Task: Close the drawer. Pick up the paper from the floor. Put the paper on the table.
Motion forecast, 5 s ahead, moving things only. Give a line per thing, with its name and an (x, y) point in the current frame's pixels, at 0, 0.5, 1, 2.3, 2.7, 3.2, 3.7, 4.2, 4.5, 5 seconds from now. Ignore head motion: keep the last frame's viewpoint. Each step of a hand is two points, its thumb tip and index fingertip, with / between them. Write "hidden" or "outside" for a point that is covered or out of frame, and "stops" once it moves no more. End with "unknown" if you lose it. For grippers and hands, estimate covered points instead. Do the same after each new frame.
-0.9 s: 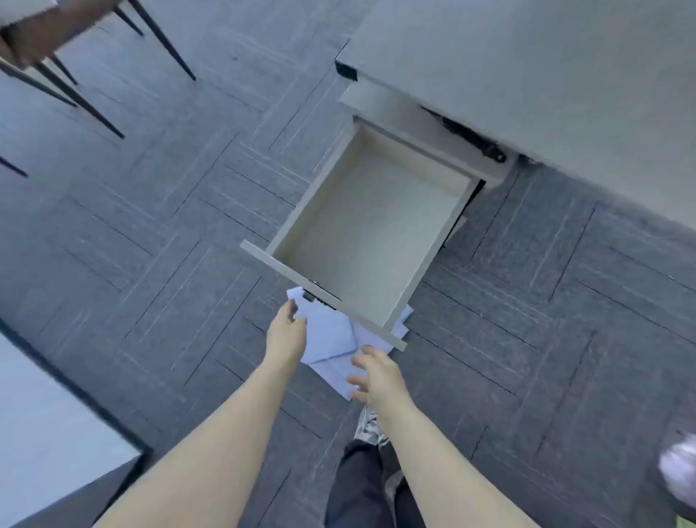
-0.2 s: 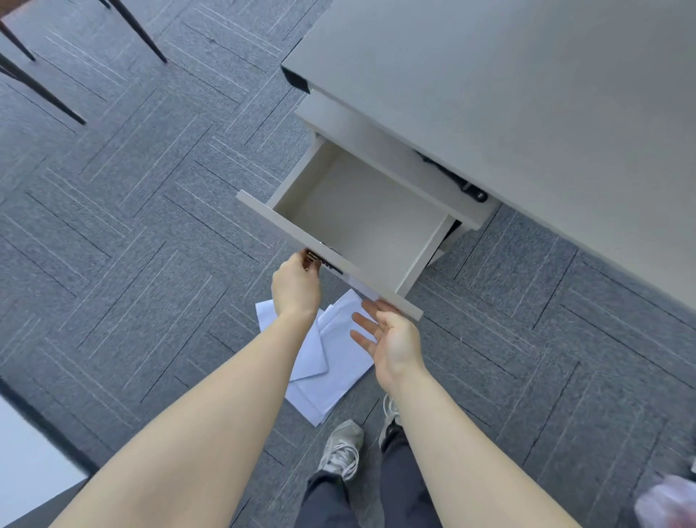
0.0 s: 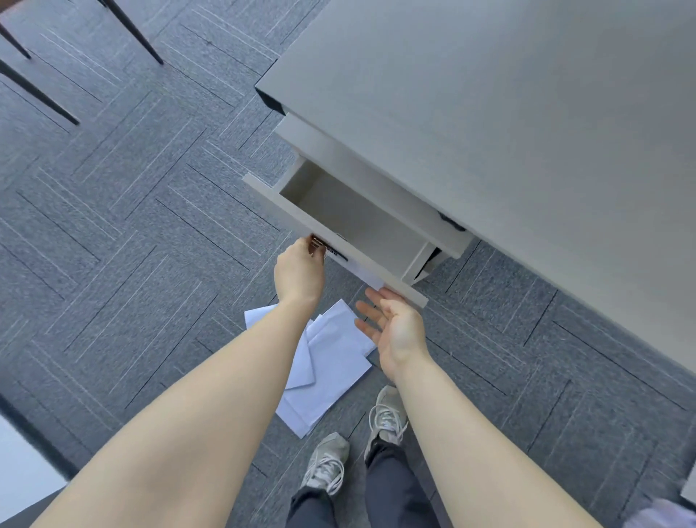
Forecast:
light grey cabinet drawer: (343, 226) (372, 212) (369, 216) (369, 216) (369, 216) (369, 216) (369, 216) (369, 216) (369, 216) hidden
stack of white paper sheets: (318, 365) (318, 365) (318, 365) (310, 353) (308, 344) (313, 324) (259, 189) hidden outside (613, 5)
left hand: (318, 245)/(316, 247) (351, 201)/(344, 204) (346, 208)/(350, 214) (279, 353)/(278, 339) (274, 352)/(266, 336) (274, 346)/(272, 341) (102, 291)/(148, 253) unknown
right hand: (382, 303)/(376, 287) (413, 255)/(410, 241) (407, 257)/(408, 241) (330, 376)/(328, 384) (308, 358)/(320, 362) (305, 361)/(305, 354) (205, 329)/(188, 310) unknown

